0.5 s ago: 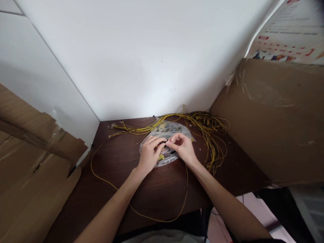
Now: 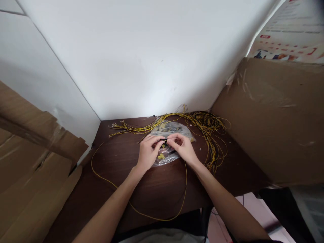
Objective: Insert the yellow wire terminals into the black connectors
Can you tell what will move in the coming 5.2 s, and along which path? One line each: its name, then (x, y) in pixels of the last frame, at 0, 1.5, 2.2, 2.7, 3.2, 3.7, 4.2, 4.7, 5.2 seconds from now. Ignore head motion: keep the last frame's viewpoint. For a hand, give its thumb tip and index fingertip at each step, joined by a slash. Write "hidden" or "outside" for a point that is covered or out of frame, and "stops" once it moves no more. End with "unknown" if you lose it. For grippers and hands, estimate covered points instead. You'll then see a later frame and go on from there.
single yellow wire: (149, 217) (148, 218) (147, 217) (148, 213) (149, 208) (150, 203) (151, 201) (154, 196) (156, 189)
right hand: (167, 140)/(168, 140) (167, 142)/(169, 147) stops

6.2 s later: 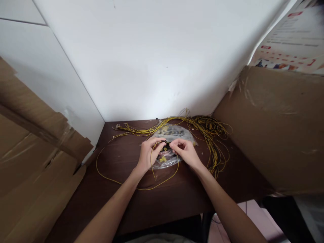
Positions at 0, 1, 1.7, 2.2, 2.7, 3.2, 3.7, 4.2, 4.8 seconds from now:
single yellow wire: (163, 182) (165, 178) (166, 176) (167, 174) (170, 174) (172, 170) (174, 167) (174, 163) (175, 161)

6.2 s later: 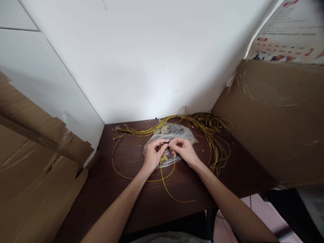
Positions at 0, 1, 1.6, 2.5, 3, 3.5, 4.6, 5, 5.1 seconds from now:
single yellow wire: (174, 154) (174, 150) (171, 145) (168, 142) (167, 144) (166, 144) (165, 144) (164, 144) (162, 143)

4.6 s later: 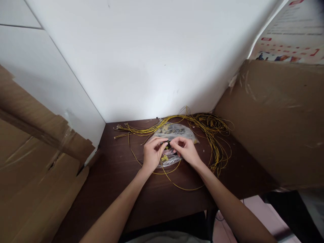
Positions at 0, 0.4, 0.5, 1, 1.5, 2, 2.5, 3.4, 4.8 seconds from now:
single yellow wire: (166, 143) (165, 143) (163, 143) (163, 144) (164, 147) (160, 148) (156, 150) (158, 157) (155, 166)

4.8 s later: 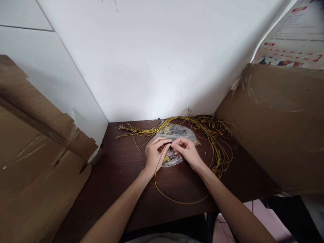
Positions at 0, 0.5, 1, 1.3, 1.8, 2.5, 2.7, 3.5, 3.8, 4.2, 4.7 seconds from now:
single yellow wire: (157, 166) (155, 169) (155, 171) (155, 173) (155, 176) (154, 178) (155, 179) (153, 181) (153, 182) stops
left hand: (170, 145)/(172, 142) (169, 143)/(170, 140) (168, 142)/(170, 139) (166, 141)/(168, 138) (170, 144)/(172, 141) (170, 144)/(172, 141) (167, 142)/(170, 139) (169, 144)/(173, 142) (170, 144)/(173, 141) (164, 140)/(167, 140) (171, 145)/(171, 139)

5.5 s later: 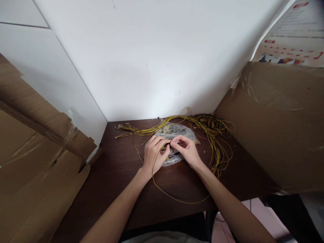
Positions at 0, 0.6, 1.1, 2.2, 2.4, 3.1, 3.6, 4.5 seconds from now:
single yellow wire: (154, 181) (159, 180) (167, 173) (167, 167) (167, 166) (166, 159) (168, 150) (169, 146)
right hand: (171, 143)/(173, 143) (173, 142)/(172, 142) (181, 135)/(181, 136) (182, 135)/(182, 138) (180, 136)/(178, 138) (179, 136)/(178, 140) (180, 135)/(178, 137) (183, 134)/(181, 136)

